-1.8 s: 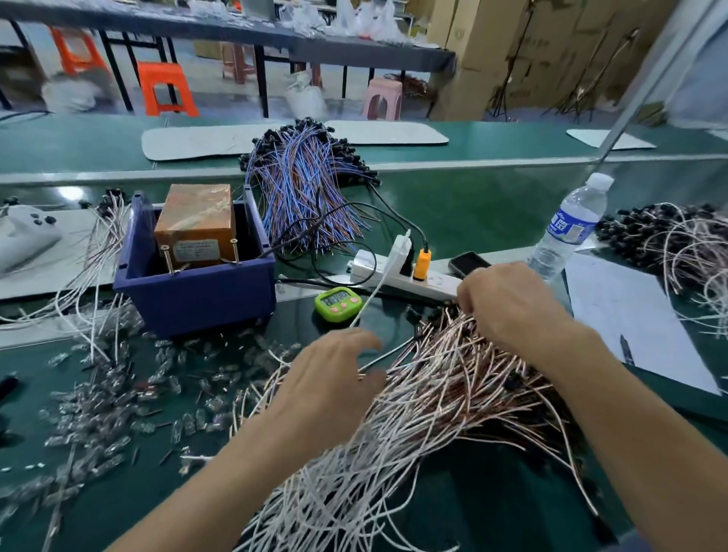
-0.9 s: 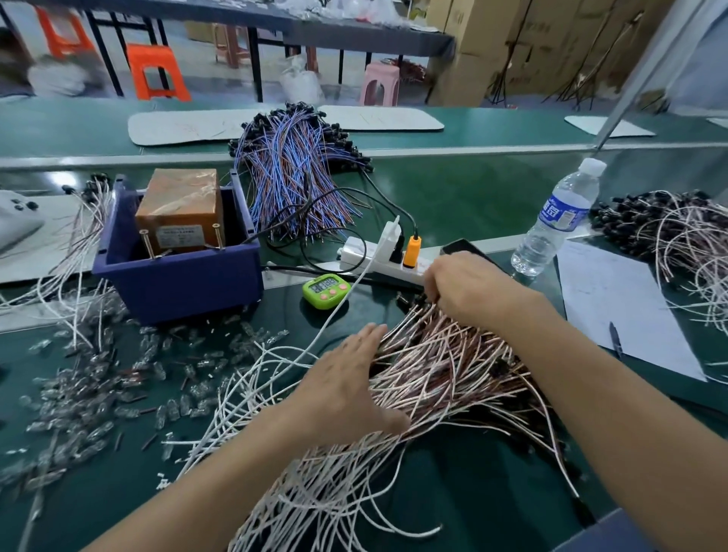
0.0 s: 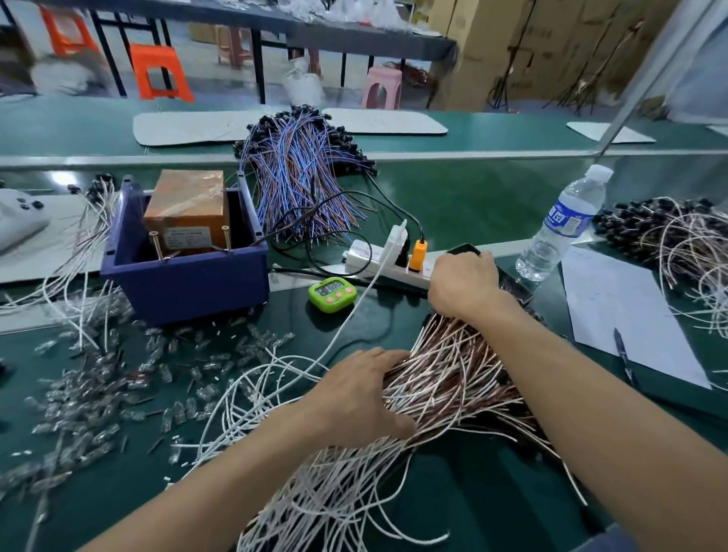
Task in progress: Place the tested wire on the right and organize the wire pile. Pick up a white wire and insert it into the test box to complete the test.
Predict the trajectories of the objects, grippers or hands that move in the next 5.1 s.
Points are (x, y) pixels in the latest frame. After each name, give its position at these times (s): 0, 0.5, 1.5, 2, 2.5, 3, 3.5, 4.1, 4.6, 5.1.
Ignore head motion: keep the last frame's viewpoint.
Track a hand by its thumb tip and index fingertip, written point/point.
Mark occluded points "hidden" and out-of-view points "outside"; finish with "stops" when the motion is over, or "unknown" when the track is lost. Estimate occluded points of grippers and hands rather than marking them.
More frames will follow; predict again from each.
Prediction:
bundle of white and brown wires with black sockets: (404, 407) (403, 402) (390, 409) (390, 409) (394, 409) (408, 400) (404, 405) (291, 461) stops
left hand: (417, 423)/(409, 343) (430, 420)/(416, 337) (337, 353)/(340, 347) (161, 359)/(156, 373) (411, 335)/(419, 334) (440, 315)/(442, 306) (439, 323)/(446, 306) (208, 338)/(228, 333) outside outside
right hand: (439, 285)/(441, 280) (432, 289)/(429, 287) (357, 349)/(313, 331) (185, 381)/(156, 380) (443, 336)/(432, 335) (452, 343)/(441, 332) (454, 342)/(442, 334) (231, 344)/(222, 364) (40, 381)/outside outside

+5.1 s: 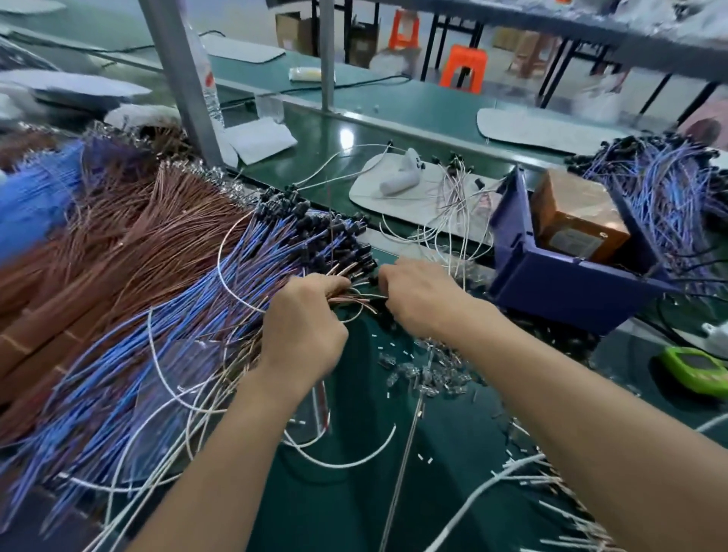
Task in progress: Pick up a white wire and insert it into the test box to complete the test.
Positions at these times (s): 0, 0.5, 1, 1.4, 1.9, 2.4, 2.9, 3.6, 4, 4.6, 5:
white and brown wire with black socket: (353, 297) (377, 251) (458, 246) (426, 335) (388, 301) (401, 290) (474, 292) (540, 330) (566, 298) (548, 314) (544, 297)
left hand: (322, 315)/(346, 279) (378, 265)/(380, 255) (343, 270)/(347, 261) (362, 260)/(376, 271) (353, 276)/(370, 276) (330, 313)/(354, 302) (386, 268)/(396, 241) (541, 315)/(552, 307) (558, 337)/(589, 329) (444, 311)/(449, 307) (412, 286)/(423, 294)
right hand: (392, 295)/(389, 290) (386, 233)/(385, 241) (593, 224)/(596, 233) (509, 335)/(495, 336) (413, 353)/(401, 345) (452, 291)/(443, 294) (565, 291)/(555, 300) (614, 329)/(616, 346) (642, 311)/(638, 322) (674, 325)/(671, 336) (684, 339)/(683, 353)

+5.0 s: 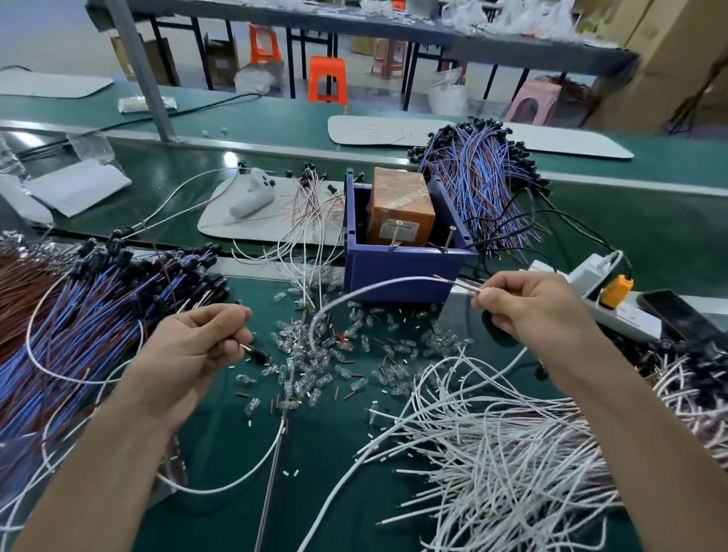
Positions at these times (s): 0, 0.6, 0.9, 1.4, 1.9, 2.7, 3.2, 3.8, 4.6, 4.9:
white and brown wire with black socket: (370, 288) (375, 323) (386, 309) (401, 356) (423, 326) (451, 299) (450, 296) (440, 294) (399, 301) (365, 320)
left hand: (240, 312)/(253, 317) (287, 295)/(303, 300) (270, 295)/(293, 299) (318, 282)/(350, 271) (359, 239)/(352, 255) (369, 231)/(365, 245) (369, 228)/(365, 243) (372, 228)/(369, 243) (314, 236)/(317, 240) (258, 264)/(237, 257)
right hand: (475, 294)/(472, 307) (447, 344)/(452, 360) (462, 303)/(444, 314) (469, 254)/(455, 280) (492, 251)/(497, 263) (523, 245)/(521, 253) (518, 251)/(522, 265) (486, 241)/(488, 253) (457, 318)/(463, 330) (425, 328)/(430, 343)

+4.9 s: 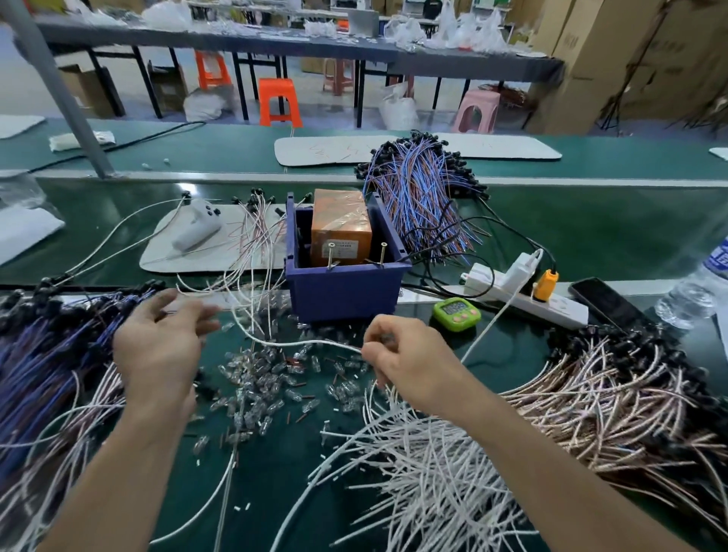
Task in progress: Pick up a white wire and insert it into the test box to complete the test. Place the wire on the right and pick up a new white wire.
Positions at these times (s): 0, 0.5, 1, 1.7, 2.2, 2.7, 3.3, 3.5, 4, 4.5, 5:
white and brown wire with black socket: (305, 343) (346, 340) (463, 367) (580, 383) hidden hidden hidden hidden hidden hidden hidden
white and brown wire with black socket: hidden hidden hidden hidden hidden hidden outside outside (699, 343) outside hidden
left hand: (194, 299)/(174, 294) (327, 349)/(335, 337) (427, 361)/(423, 374) (512, 400)/(522, 385) (536, 438)/(531, 378) (568, 438)/(574, 400) (582, 494)/(634, 432) (587, 497)/(635, 437) (710, 331)/(717, 325) (726, 272)/outside (553, 434)/(546, 412)
right hand: (365, 343)/(369, 357) (358, 343)/(365, 347) (526, 351)/(522, 356) (652, 363)/(623, 356) (542, 384)/(525, 385) (648, 430)/(646, 413) outside outside (698, 299)/(691, 297) outside (687, 403)/(632, 391)

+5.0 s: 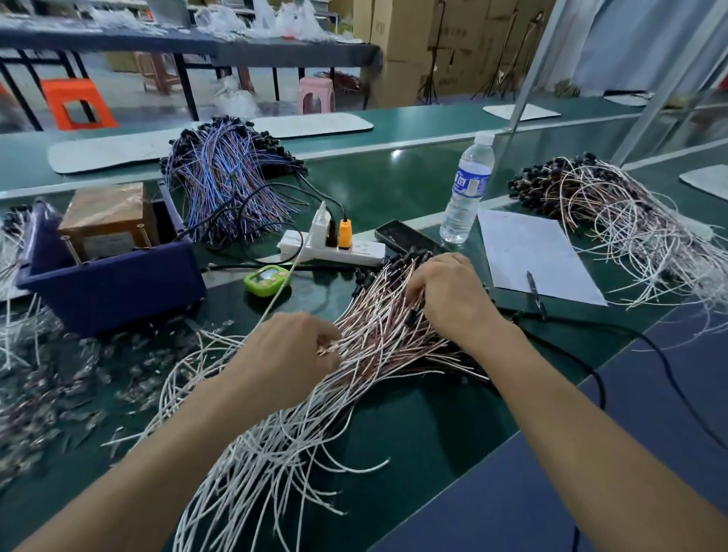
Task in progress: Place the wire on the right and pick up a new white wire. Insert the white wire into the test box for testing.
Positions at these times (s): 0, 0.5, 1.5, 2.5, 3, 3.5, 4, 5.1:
white and brown wire with black socket: hidden hidden hidden outside outside outside (33, 320) outside
left hand: (342, 352)/(340, 338) (355, 377)/(345, 308) (235, 337)/(256, 315) outside outside outside outside outside
right hand: (436, 293)/(404, 298) (413, 335)/(394, 334) (259, 347)/(223, 331) outside outside outside (177, 280)/(158, 280) (71, 338)/(41, 354)

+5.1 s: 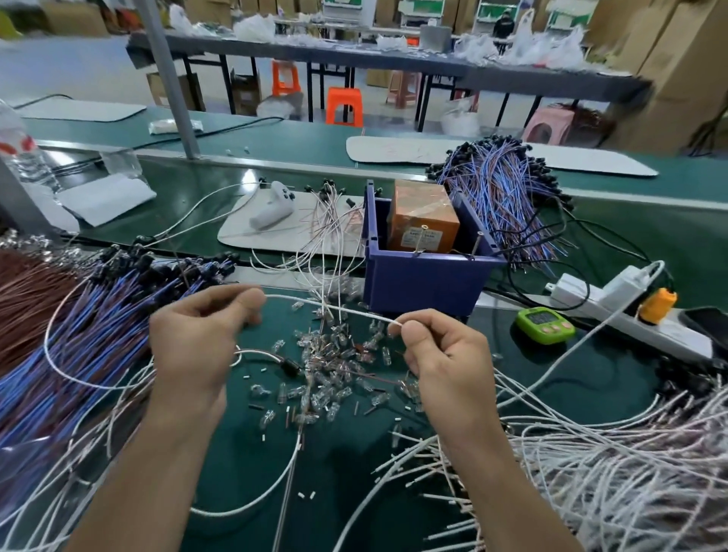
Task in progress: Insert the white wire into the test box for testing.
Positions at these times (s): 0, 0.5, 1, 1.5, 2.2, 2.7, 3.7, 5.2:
white and brown wire with black socket: (330, 306) (313, 340) (327, 445) (346, 458) (351, 482) (304, 464) (339, 474) (462, 352)
left hand: (259, 293)/(257, 293) (204, 268)/(202, 277) (281, 308)/(306, 333) (349, 325)/(349, 313) (310, 291)/(323, 345) (287, 330)/(307, 289) (305, 298)/(335, 318) (380, 244)/(380, 250)
right hand: (407, 321)/(390, 328) (392, 319)/(369, 384) (366, 375)/(364, 383) (380, 353)/(376, 363) (378, 350)/(378, 367) (293, 478)/(305, 445) (345, 371)/(330, 382) (545, 251)/(552, 246)

